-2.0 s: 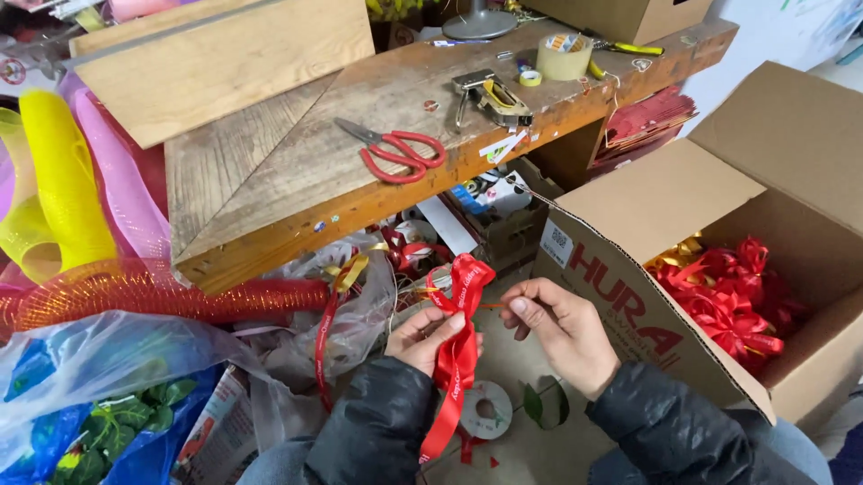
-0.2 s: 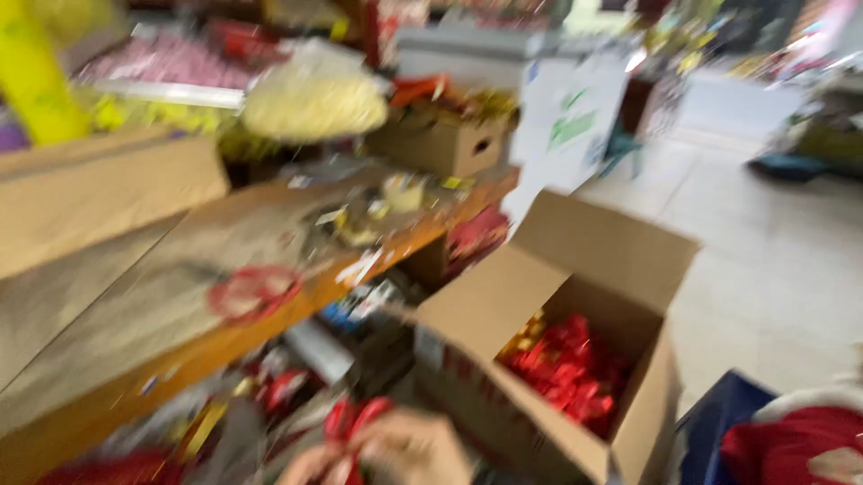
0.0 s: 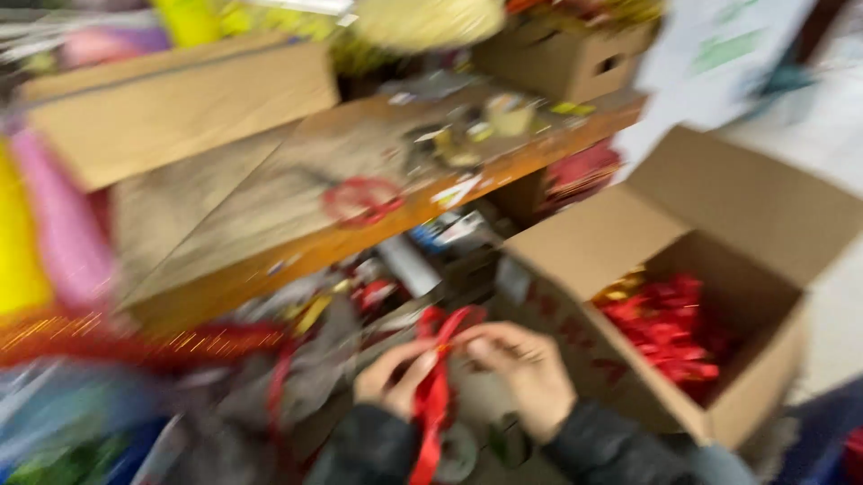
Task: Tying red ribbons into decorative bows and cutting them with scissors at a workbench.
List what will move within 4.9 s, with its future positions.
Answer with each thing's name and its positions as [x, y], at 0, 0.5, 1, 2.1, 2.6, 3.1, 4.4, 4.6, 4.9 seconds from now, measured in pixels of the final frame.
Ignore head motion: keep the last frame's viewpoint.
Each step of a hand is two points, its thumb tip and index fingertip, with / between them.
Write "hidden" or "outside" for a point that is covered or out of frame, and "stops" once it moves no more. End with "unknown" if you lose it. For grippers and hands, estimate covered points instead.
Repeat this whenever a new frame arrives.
red ribbon bow: [438, 350] [429, 347] [437, 355] [451, 356] [495, 364] [445, 347] [453, 357] stops
gold twist tie: [444, 348] [478, 369] [452, 390] [454, 332] [450, 343] [445, 353] [461, 366] [496, 360] [478, 354]
left hand: [428, 356]/[433, 348] [421, 357]/[424, 343] [430, 358]/[432, 346] [454, 362]/[443, 350] [467, 377]/[478, 384] [444, 365]/[431, 361] [451, 374]/[442, 389] [451, 376]/[442, 394] [455, 370]/[437, 385]
right hand: [469, 348]/[458, 343] [453, 371]/[449, 342] [450, 378]/[434, 370] [457, 354]/[452, 359] [478, 374]/[477, 371] [460, 366]/[464, 339] [469, 359]/[467, 358] [467, 360]/[465, 375] [486, 362]/[482, 359]

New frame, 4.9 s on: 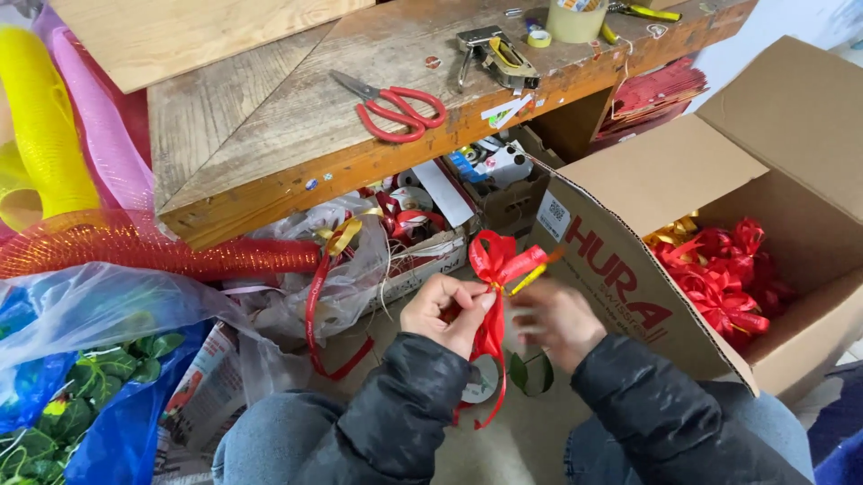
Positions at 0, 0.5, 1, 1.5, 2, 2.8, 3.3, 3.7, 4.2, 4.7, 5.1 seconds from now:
red ribbon bow: [496, 280] [489, 281] [479, 283] [490, 300] [492, 291] [498, 290] [487, 287] [533, 302] [502, 323] [520, 321] [515, 311]
gold twist tie: [520, 282] [493, 286] [487, 296] [493, 306] [498, 313] [511, 314] hidden hidden hidden hidden hidden
open HURA cardboard box of bows: [699, 242] [699, 242] [699, 242] [699, 242] [710, 249] [720, 246] [715, 251] stops
left hand: [494, 296]/[475, 309] [490, 295]/[469, 304] [480, 298]/[466, 301] [485, 318]/[477, 314] [487, 306]/[481, 299] [487, 300]/[485, 298] [480, 301]/[480, 289] [520, 309]/[497, 290] [482, 289]/[470, 288] [517, 323]/[501, 312] [520, 322]/[470, 260]
right hand: [523, 292]/[519, 289] [505, 291]/[502, 285] [530, 279]/[517, 278] [521, 287]/[514, 286] [682, 246]/[680, 253] [648, 269]/[643, 272] [517, 305]/[513, 295] [536, 279]/[528, 271] [525, 304]/[527, 268] [523, 285]/[525, 289] [519, 284]/[528, 284]

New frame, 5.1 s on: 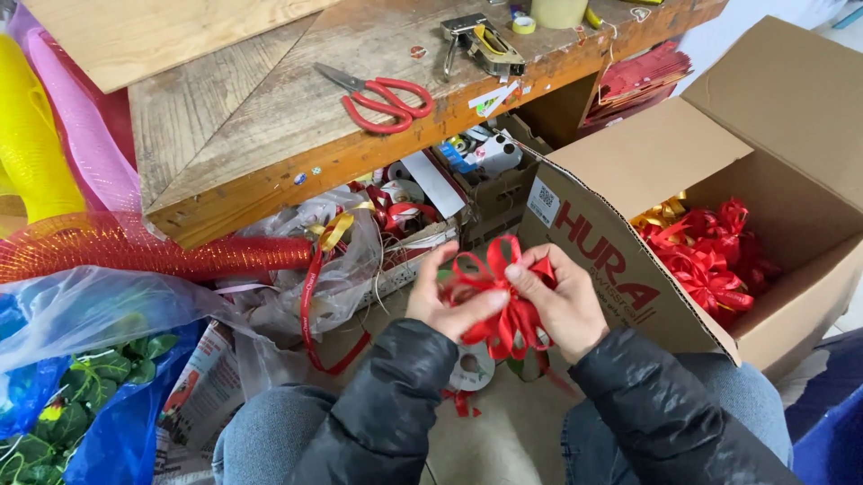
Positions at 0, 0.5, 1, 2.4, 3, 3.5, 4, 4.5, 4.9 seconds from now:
red ribbon bow: [502, 294] [475, 286] [477, 283] [507, 302] [507, 307] [498, 293] [529, 267] [557, 241] [414, 315]
gold twist tie: hidden [478, 329] [485, 331] [477, 356] [474, 355] [472, 353] [528, 264] [537, 300] hidden
left hand: [506, 304]/[457, 246] [491, 291]/[461, 264] [485, 283]/[457, 260] [511, 306]/[487, 277] [519, 317]/[502, 304] [497, 298]/[475, 284] [470, 290]/[478, 276] [459, 328]/[468, 312] [438, 283]/[436, 246]
right hand: [504, 268]/[513, 267] [500, 302]/[508, 257] [490, 301]/[488, 262] [492, 277]/[508, 275] [505, 271]/[519, 275] [512, 278]/[516, 272] [557, 250]/[560, 234] [589, 228]/[593, 218] [543, 236]/[549, 218]

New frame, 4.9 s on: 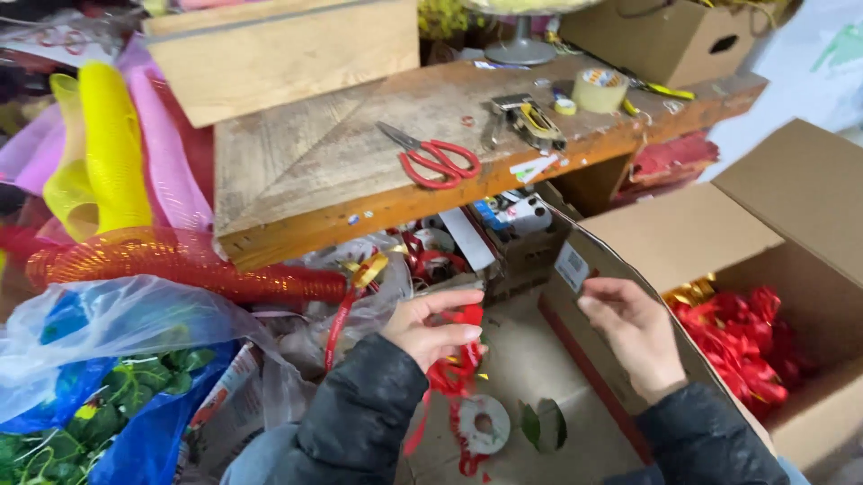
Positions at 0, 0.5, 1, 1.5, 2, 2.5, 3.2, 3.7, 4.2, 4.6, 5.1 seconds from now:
red ribbon bow: [453, 361] [440, 288] [396, 294] [438, 287] [441, 286] [440, 296] [394, 261] [399, 266] [401, 264] [407, 268] [400, 278]
red-handled scissors: [427, 158] [418, 155] [494, 223] [511, 375] [512, 368] [517, 373] [513, 378] [513, 372] [516, 363] stops
left hand: [480, 333]/[479, 297] [423, 310]/[416, 276] [414, 311]/[402, 257] [463, 320]/[455, 258] [473, 322]/[453, 252] [473, 324]/[453, 254] [437, 278]/[411, 231] [444, 284]/[418, 232] [456, 296]/[425, 237] stops
right hand: [581, 300]/[587, 284] [436, 171]/[445, 156] [494, 266]/[496, 281] [515, 384]/[492, 395] [509, 379]/[500, 393] [511, 381]/[506, 400] [534, 374]/[487, 407] [537, 365]/[483, 404] [544, 355]/[479, 394] [540, 361]/[485, 380] [536, 362]/[494, 414]

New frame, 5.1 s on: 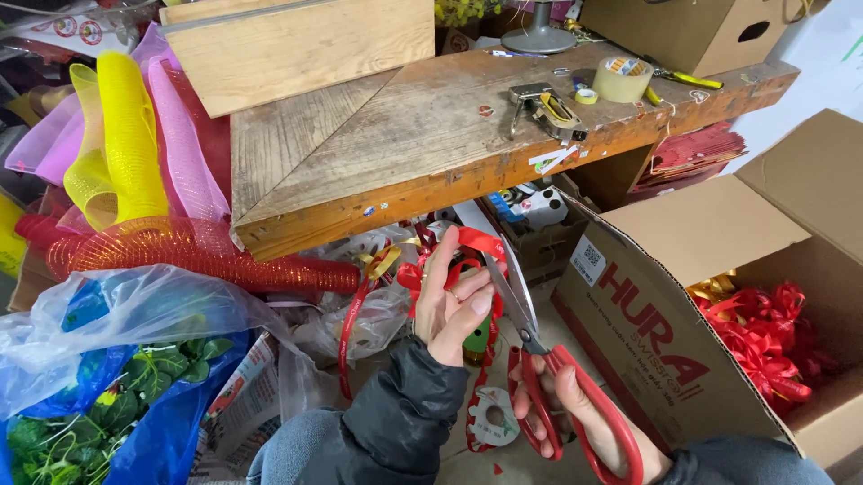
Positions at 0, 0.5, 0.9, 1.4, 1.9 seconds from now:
red ribbon bow: [423, 272] [414, 276] [417, 279] [434, 283] [439, 284]
left hand: [482, 297]/[450, 234] [472, 298]/[448, 235] [475, 303]/[441, 234] [504, 320]/[469, 243] [510, 321]/[469, 247]
right hand: [562, 360]/[516, 411] [560, 367]/[518, 414] [555, 370]/[513, 414] [555, 364]/[530, 413] [562, 363]/[547, 410]

